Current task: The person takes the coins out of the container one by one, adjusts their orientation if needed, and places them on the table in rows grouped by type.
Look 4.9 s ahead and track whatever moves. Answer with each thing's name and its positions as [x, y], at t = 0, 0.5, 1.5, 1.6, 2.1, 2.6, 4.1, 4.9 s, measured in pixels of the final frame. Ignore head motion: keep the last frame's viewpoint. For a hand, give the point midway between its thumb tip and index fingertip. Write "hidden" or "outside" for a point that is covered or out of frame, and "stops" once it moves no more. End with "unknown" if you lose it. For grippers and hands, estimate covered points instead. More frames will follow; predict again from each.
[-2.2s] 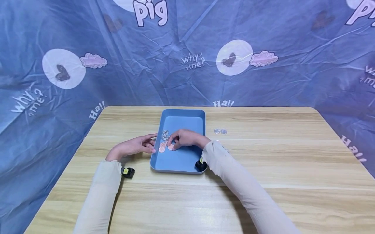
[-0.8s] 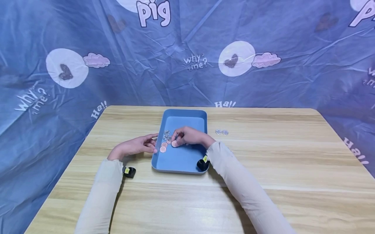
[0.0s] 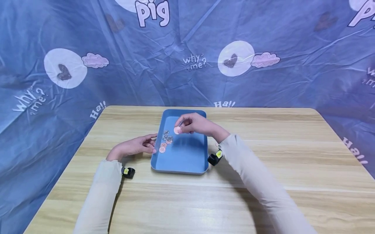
copper coin: [177, 130] [199, 121] [225, 137] [226, 138] [227, 141] stops
right hand: [179, 130] [203, 120] [230, 138] [230, 139] [231, 142] [230, 144] [229, 136] [208, 117]

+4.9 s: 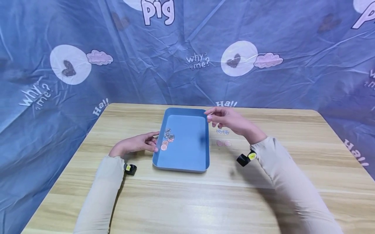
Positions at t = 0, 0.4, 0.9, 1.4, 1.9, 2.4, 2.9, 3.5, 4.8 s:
silver coin: [172, 137] [172, 137] [172, 137] [172, 137] [172, 137] [171, 137] [171, 137] [172, 136] [175, 120]
right hand: [211, 116] [191, 116] [179, 121] [174, 128] [174, 133] [173, 137] [174, 138] [175, 137] [178, 120]

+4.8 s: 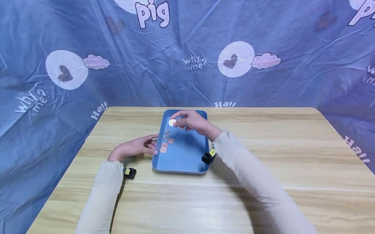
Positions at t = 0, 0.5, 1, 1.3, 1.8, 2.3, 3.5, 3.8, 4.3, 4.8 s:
silver coin: [172, 122] [200, 117] [222, 119] [230, 124] [233, 130] stops
right hand: [175, 122] [203, 116] [226, 119] [234, 124] [238, 130] [237, 131] [237, 134] [237, 133] [241, 123] [228, 110]

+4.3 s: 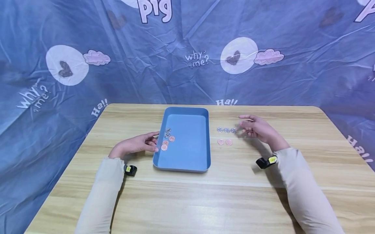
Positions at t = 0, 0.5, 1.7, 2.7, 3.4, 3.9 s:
right hand: [243, 121] [231, 108] [178, 125] [174, 138] [175, 141] [176, 141]

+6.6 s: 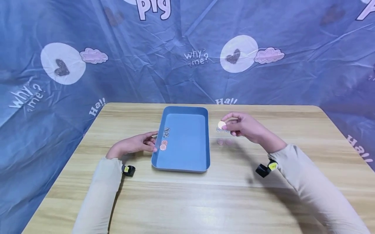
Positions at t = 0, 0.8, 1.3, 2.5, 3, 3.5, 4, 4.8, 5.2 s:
copper coin: [221, 125] [238, 139] [237, 142] stops
right hand: [226, 125] [243, 141] [242, 143] [241, 144] [241, 143] [242, 128] [214, 118] [172, 131] [167, 135]

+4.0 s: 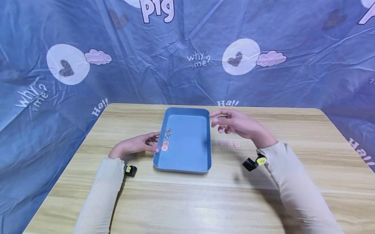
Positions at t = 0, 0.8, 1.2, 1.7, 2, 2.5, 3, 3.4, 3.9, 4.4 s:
right hand: [216, 119] [174, 132] [169, 135] [168, 136] [167, 141] [167, 145] [166, 149] stops

